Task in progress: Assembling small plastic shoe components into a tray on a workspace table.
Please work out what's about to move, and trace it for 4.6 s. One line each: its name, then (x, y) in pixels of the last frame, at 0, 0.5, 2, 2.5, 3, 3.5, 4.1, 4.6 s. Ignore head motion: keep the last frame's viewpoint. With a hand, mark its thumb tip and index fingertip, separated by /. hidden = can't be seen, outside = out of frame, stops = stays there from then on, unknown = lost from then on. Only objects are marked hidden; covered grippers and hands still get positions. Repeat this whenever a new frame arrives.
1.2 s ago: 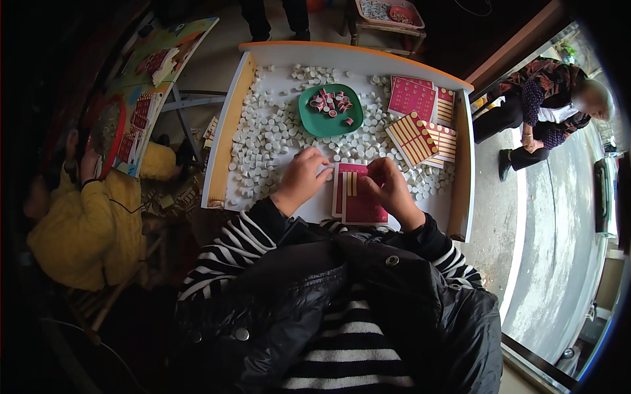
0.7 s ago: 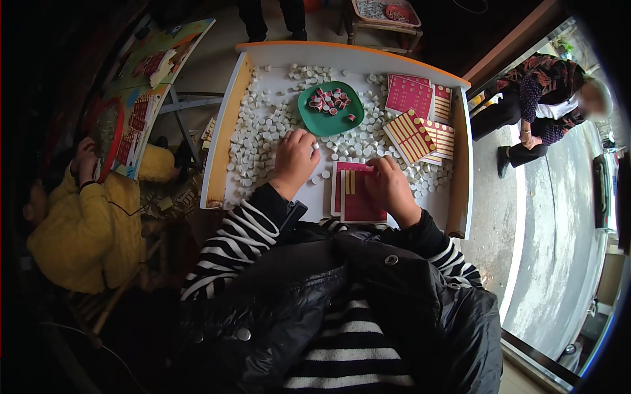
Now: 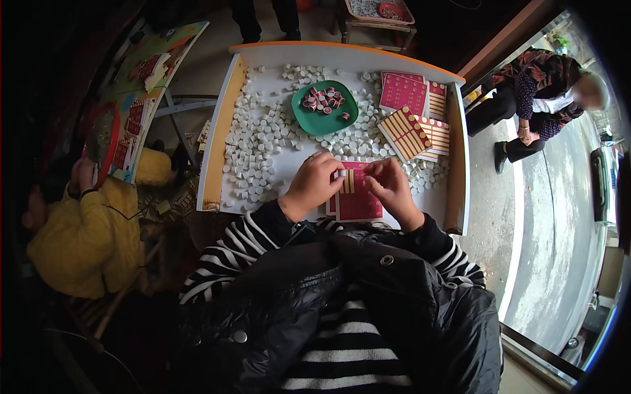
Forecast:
small white plastic cap: (341, 173) (346, 165) (347, 168) (334, 176) (323, 183) (315, 189) stops
small white plastic cap: hidden hidden hidden hidden hidden (309, 149) (345, 173) (344, 164)
pink sticker strip: (358, 179) (354, 165) (347, 170) (335, 178) (326, 184) (319, 189) hidden hidden
pink sticker strip: hidden hidden hidden hidden hidden (366, 167) (371, 179) (352, 166)
left hand: (340, 177)/(341, 170) (341, 170)/(344, 160) (351, 179)/(352, 162) (339, 168)/(339, 151) (323, 191)/(324, 185) (310, 153)/(307, 147) (345, 178)/(345, 170) (341, 169)/(342, 159)
right hand: (364, 182)/(374, 176) (353, 166)/(378, 161) (353, 171)/(356, 167) (336, 177)/(343, 162) (349, 173)/(353, 165) (365, 174)/(367, 164) (367, 187)/(374, 181) (352, 169)/(376, 166)

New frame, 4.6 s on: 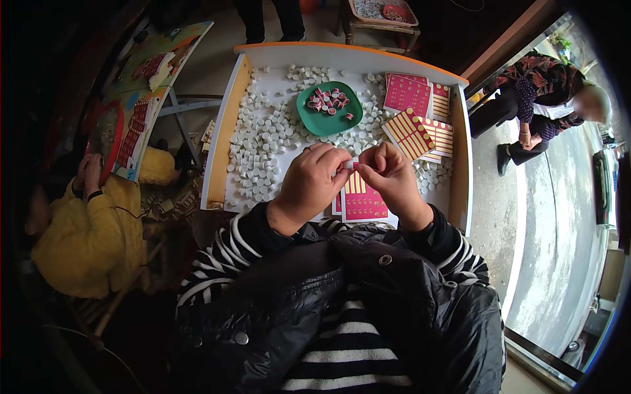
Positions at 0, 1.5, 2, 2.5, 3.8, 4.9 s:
small white plastic cap: (348, 164) (350, 167) (333, 180) (322, 189) hidden hidden
pink sticker strip: hidden hidden hidden hidden (372, 176) (352, 170)
left hand: (345, 169)/(346, 159) (354, 176)/(352, 162) (343, 162)/(344, 152) (318, 173)/(318, 165) (346, 180)/(349, 170) (350, 177)/(353, 164)
right hand: (355, 170)/(379, 167) (354, 163)/(356, 162) (339, 173)/(349, 160) (359, 169)/(366, 164) (373, 180)/(388, 179) (355, 167)/(359, 170)

